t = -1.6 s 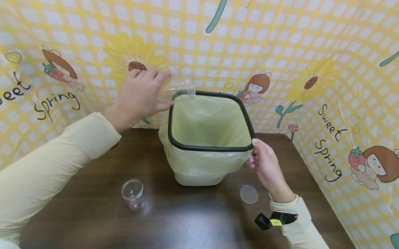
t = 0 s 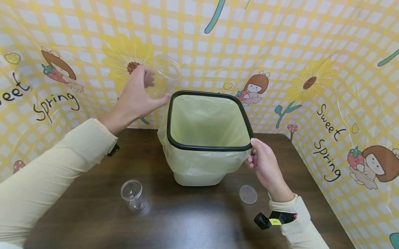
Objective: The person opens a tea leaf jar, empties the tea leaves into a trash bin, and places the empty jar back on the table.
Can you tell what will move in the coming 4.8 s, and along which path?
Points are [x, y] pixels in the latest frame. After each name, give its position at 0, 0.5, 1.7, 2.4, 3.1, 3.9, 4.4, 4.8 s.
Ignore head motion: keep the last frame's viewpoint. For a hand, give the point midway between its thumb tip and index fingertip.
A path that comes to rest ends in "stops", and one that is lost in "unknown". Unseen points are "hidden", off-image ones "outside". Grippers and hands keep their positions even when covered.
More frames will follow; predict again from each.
large clear plastic jar: [160, 77] [151, 78] [140, 105] [138, 129] [136, 160] [153, 189] [156, 193] [160, 197]
left hand: [156, 87] [151, 85] [144, 105] [142, 132] [141, 160] [157, 189] [160, 193] [164, 199]

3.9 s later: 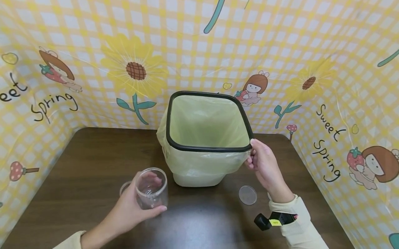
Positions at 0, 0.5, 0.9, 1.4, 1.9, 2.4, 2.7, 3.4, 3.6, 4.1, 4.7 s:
large clear plastic jar: [152, 190] [155, 194] [159, 198] [164, 206] [166, 209] [166, 211] [166, 211] [168, 214] stops
left hand: [156, 190] [159, 194] [163, 200] [166, 207] [167, 208] [169, 210] [169, 211] [170, 214] stops

